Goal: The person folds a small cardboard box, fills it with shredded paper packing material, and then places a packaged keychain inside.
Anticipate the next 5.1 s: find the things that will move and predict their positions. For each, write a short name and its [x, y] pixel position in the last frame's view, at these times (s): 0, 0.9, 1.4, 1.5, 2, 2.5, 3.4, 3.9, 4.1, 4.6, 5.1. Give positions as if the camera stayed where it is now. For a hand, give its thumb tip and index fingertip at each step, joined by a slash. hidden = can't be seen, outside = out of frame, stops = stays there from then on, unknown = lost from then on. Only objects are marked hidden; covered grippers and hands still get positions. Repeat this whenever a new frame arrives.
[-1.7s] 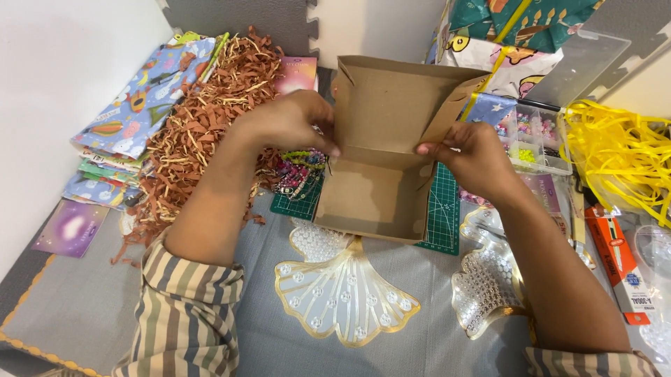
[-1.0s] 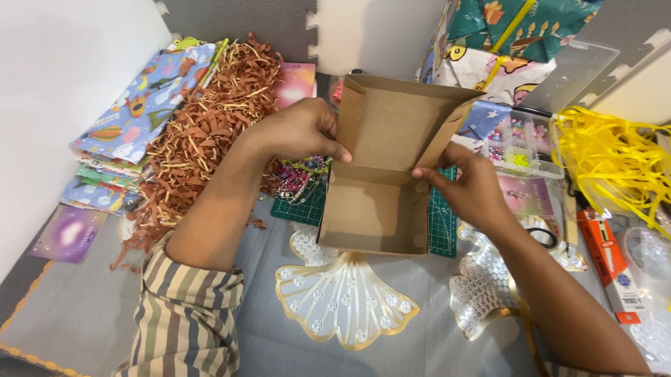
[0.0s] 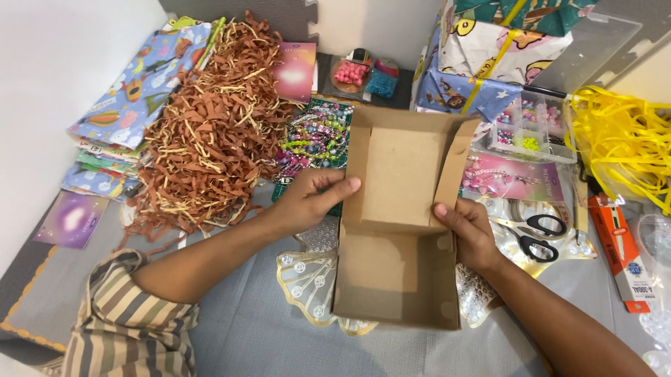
brown cardboard box with lid: [398, 225] [388, 271] [389, 275] [388, 272] [389, 248] [389, 246] [382, 244] [390, 237] [395, 235] [396, 212] [396, 214]
left hand: [358, 183]/[357, 206] [339, 178]/[333, 208] [335, 173]/[332, 208] [331, 169]/[334, 205] [333, 180]/[337, 131] [343, 173]/[339, 119] [341, 175]/[344, 163] [357, 181]/[356, 179] [358, 195]/[357, 190] [356, 153]/[360, 148] [369, 162]/[368, 160]
right hand: [439, 208]/[440, 230] [466, 191]/[437, 203] [451, 182]/[439, 183] [446, 190]/[445, 169] [462, 183]/[479, 142] [383, 174]/[404, 150] [378, 164]/[383, 168] [382, 175]/[389, 180] [383, 191]/[389, 190] [373, 160]/[381, 156] [382, 168]/[387, 165]

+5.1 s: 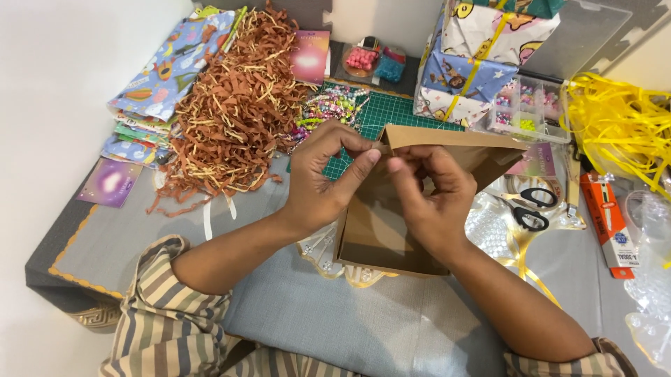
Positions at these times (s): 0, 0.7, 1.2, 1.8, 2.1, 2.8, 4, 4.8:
brown cardboard box with lid: [404, 203] [391, 202] [394, 197] [394, 197] [397, 198] [404, 186] [373, 203] [352, 199]
left hand: [379, 151]/[378, 148] [378, 170]/[360, 147] [359, 166]/[359, 154] [347, 173]/[353, 143] [342, 161]/[354, 133] [376, 189]/[358, 190] [429, 248]/[412, 191] [408, 210]/[407, 201]
right hand: [392, 158]/[396, 155] [379, 166]/[383, 162] [377, 165]/[378, 170] [363, 179]/[371, 183] [360, 175]/[354, 164] [467, 223]/[526, 201] [420, 238]/[469, 208] [424, 214]/[441, 208]

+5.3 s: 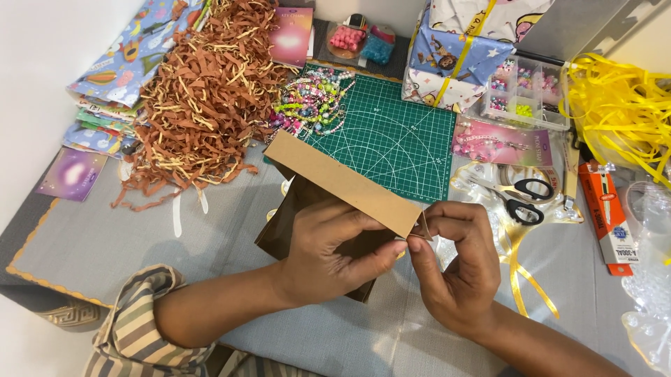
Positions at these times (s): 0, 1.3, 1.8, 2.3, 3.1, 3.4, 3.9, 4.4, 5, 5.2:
brown cardboard box with lid: [335, 213] [335, 213] [335, 213] [333, 212] [331, 210] [329, 194] [382, 195] [409, 166] [399, 165] [395, 155]
left hand: [401, 240]/[397, 226] [399, 239]/[392, 231] [394, 238]/[391, 230] [390, 233]/[392, 221] [399, 255]/[403, 234] [392, 236]/[376, 243] [351, 199]/[351, 191] [349, 203]/[344, 133] [359, 240]/[342, 127] [360, 233]/[331, 121]
right hand: [415, 236]/[425, 231] [420, 234]/[434, 234] [414, 238]/[424, 233] [399, 251]/[429, 233] [406, 238]/[433, 213] [388, 239]/[411, 204] [413, 197]/[423, 184] [486, 161]/[454, 145] [480, 162]/[450, 156] [462, 171]/[459, 158]

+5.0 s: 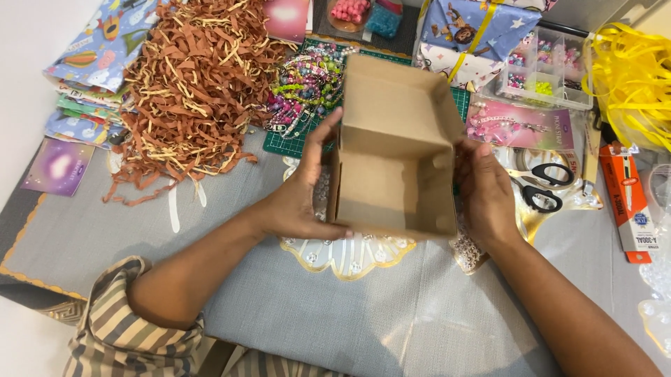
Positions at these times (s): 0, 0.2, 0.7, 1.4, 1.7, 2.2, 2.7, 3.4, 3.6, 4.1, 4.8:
brown cardboard box with lid: [398, 155] [394, 144] [404, 159] [418, 144] [420, 151] [411, 160] [372, 170] stops
handful of brown shredded paper: hidden hidden hidden hidden hidden hidden hidden hidden hidden [213, 20] outside
left hand: [355, 236]/[335, 112] [357, 227]/[323, 105] [364, 238]/[347, 126] [365, 212]/[353, 94] [375, 197]/[361, 91] [382, 173]/[378, 105] [329, 125]/[319, 85] [222, 134]/[208, 99] [227, 134]/[213, 98] [234, 124]/[215, 76] [245, 130]/[228, 95]
right hand: [486, 147]/[453, 140] [465, 157]/[463, 143] [457, 156]/[465, 156] [470, 159]/[469, 135] [476, 156]/[496, 119] [455, 160]/[464, 126] [492, 163]/[507, 129] [292, 96]/[298, 79] [275, 28]/[284, 21] [174, 51]/[211, 12] outside

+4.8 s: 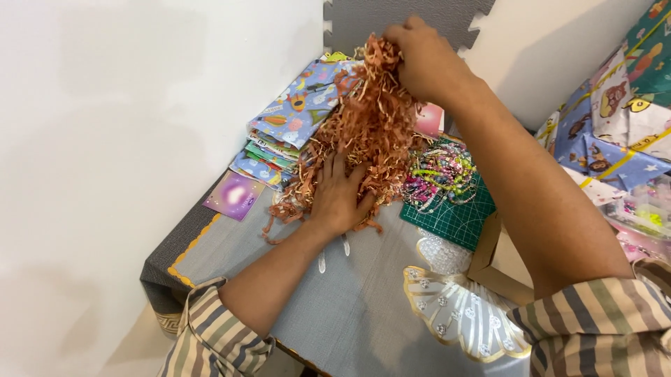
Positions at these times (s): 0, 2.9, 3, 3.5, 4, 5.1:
handful of brown shredded paper: [380, 84] hidden [614, 189] [503, 242] [510, 247] [510, 247]
left hand: [372, 193]/[366, 162] [326, 139]/[318, 80] [335, 149]/[352, 92] [371, 174]/[388, 139] [379, 155]/[394, 149] [462, 224]/[467, 218]

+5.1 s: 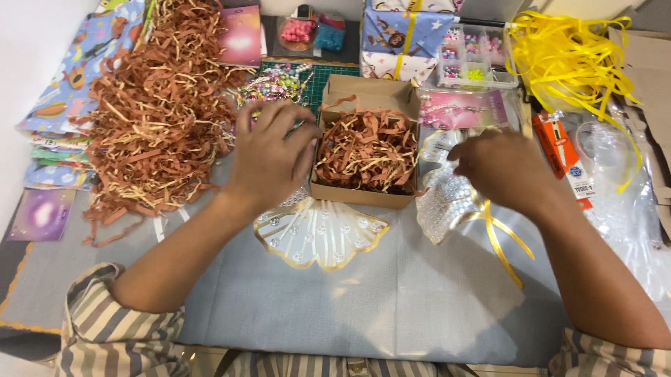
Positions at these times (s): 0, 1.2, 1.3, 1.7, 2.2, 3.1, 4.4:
handful of brown shredded paper: [367, 151] [370, 172] [370, 172] [371, 167] [374, 166] [377, 164] [365, 168]
left hand: [313, 141]/[317, 134] [335, 192]/[333, 156] [334, 192]/[336, 158] [331, 171]/[332, 171] [351, 162]/[346, 163] [347, 168]/[343, 169] [344, 174]/[343, 161]
right hand: [457, 172]/[449, 165] [359, 179]/[357, 165] [361, 179]/[362, 170] [367, 169]/[365, 161] [383, 168]/[378, 160] [393, 128]/[393, 126] [362, 169]/[364, 162]

